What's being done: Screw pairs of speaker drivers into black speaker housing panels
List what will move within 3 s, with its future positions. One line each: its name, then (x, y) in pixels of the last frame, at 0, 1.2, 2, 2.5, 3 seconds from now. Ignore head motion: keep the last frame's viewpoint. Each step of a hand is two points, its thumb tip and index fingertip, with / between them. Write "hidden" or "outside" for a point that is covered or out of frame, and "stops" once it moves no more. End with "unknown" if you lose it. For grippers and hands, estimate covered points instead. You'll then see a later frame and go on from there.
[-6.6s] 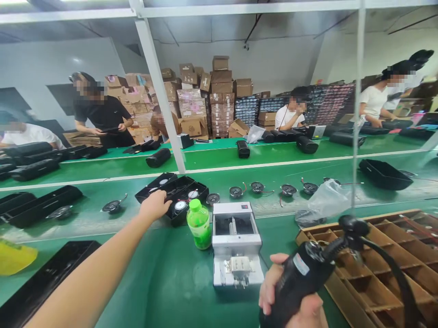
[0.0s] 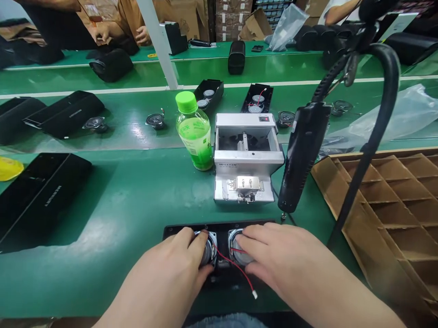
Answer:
round silver speaker driver: (205, 249) (206, 249) (207, 249) (207, 249) (189, 247)
round silver speaker driver: (241, 247) (240, 247) (239, 248) (239, 248) (225, 247)
left hand: (197, 260)/(206, 244) (195, 260)/(211, 241) (198, 261)/(212, 241) (198, 261)/(211, 243) (182, 257)/(197, 234)
right hand: (246, 265)/(242, 256) (247, 267)/(238, 249) (247, 261)/(237, 247) (248, 260)/(237, 245) unknown

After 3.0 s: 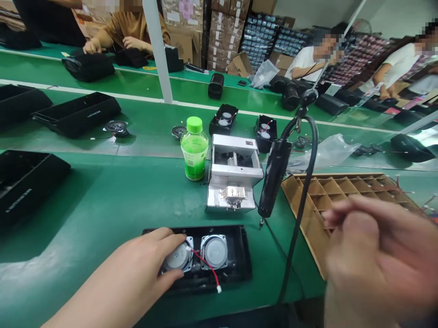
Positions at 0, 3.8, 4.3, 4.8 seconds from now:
black electric screwdriver: (274, 178) hidden (255, 163) (271, 257)
left hand: (172, 265)/(187, 242) (202, 258)/(215, 253) (212, 267)/(214, 249) (209, 266)/(213, 250)

